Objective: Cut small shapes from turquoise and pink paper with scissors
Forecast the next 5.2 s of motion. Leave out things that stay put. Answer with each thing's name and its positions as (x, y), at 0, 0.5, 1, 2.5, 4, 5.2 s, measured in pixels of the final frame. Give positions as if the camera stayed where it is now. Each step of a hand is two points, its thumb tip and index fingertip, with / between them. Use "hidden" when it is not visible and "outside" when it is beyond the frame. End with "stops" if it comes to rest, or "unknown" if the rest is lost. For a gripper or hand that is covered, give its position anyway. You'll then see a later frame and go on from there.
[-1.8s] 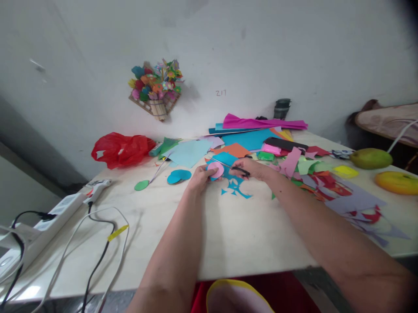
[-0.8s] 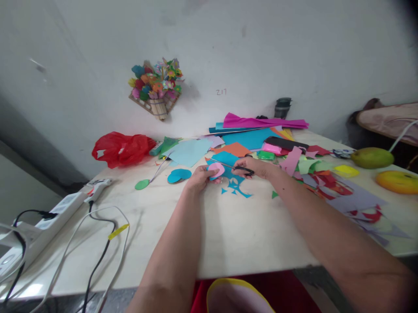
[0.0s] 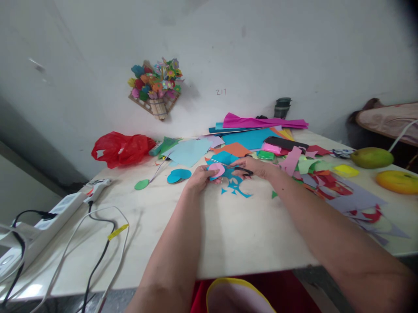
left hand: (222, 170)/(220, 172) (222, 171)/(221, 172) (223, 172)/(222, 173) (222, 179)/(220, 179) stops
right hand: (230, 177)/(226, 172) (230, 177)/(228, 174) (232, 177)/(231, 176) (238, 180)/(234, 178) stops

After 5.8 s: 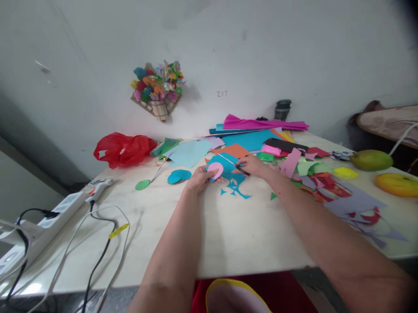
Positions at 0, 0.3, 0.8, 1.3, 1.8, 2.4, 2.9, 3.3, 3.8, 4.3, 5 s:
black-handled scissors: (238, 167) (236, 171) (231, 177) (231, 177) (231, 177) (231, 177) (231, 177) (231, 177) (231, 177) (229, 173) (232, 162)
pink paper circle with turquoise paper backing: (216, 170) (217, 169) (217, 170) (224, 176) (219, 169) (219, 166) (220, 166) (220, 167) (216, 165) (212, 164) (213, 164)
left hand: (221, 171)/(220, 171) (221, 169)/(220, 169) (221, 170)/(219, 170) (227, 177)/(222, 178) (224, 170)/(222, 169) (225, 167)/(220, 166) (227, 167)/(223, 167) (224, 166)/(221, 166) (219, 164)/(217, 165) (216, 163)/(214, 163) (215, 162)/(213, 162)
right hand: (232, 172)/(234, 170) (234, 175)/(235, 172) (228, 166)/(231, 172) (223, 171)/(225, 172) (223, 166)/(226, 168) (224, 165)/(226, 167) (225, 166)/(226, 167) (225, 167)/(226, 169) (235, 167)/(236, 165) (241, 176)/(239, 172) (234, 168)/(234, 168)

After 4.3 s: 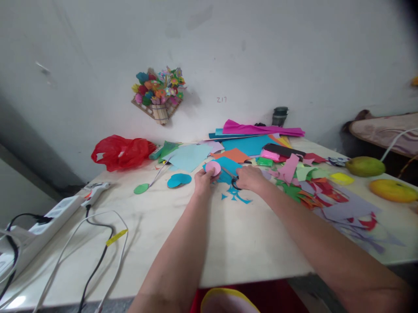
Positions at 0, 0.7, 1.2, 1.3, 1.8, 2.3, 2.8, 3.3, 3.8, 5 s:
black-handled scissors: (233, 178) (237, 168) (236, 171) stops
right hand: (241, 181)/(239, 177) (234, 173)/(234, 173) (226, 172)/(233, 177) (226, 173)/(232, 178) (227, 175)/(231, 179) (230, 175)/(231, 179) (231, 175)/(230, 178) (229, 175)/(231, 178) (229, 176)/(231, 178) (232, 178)/(231, 178)

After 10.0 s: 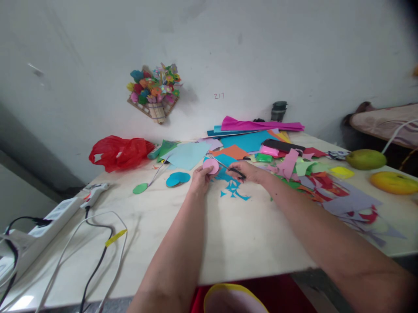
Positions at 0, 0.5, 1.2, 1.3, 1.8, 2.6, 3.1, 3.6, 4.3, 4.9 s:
black-handled scissors: (231, 170) (230, 170) (230, 170) (230, 170) (230, 169) (231, 167) (231, 160) (231, 160) (233, 164) (232, 169)
pink paper circle with turquoise paper backing: (211, 166) (210, 166) (212, 167) (212, 167) (211, 166) (211, 167) (221, 173) (221, 170) (215, 168) (214, 167)
left hand: (214, 166)/(212, 163) (213, 166)/(212, 163) (215, 167)/(214, 164) (215, 167)/(214, 164) (214, 166)/(213, 164) (215, 167)/(214, 164) (225, 174)/(224, 172) (225, 170)/(224, 169) (218, 165)/(216, 166) (217, 165)/(212, 168)

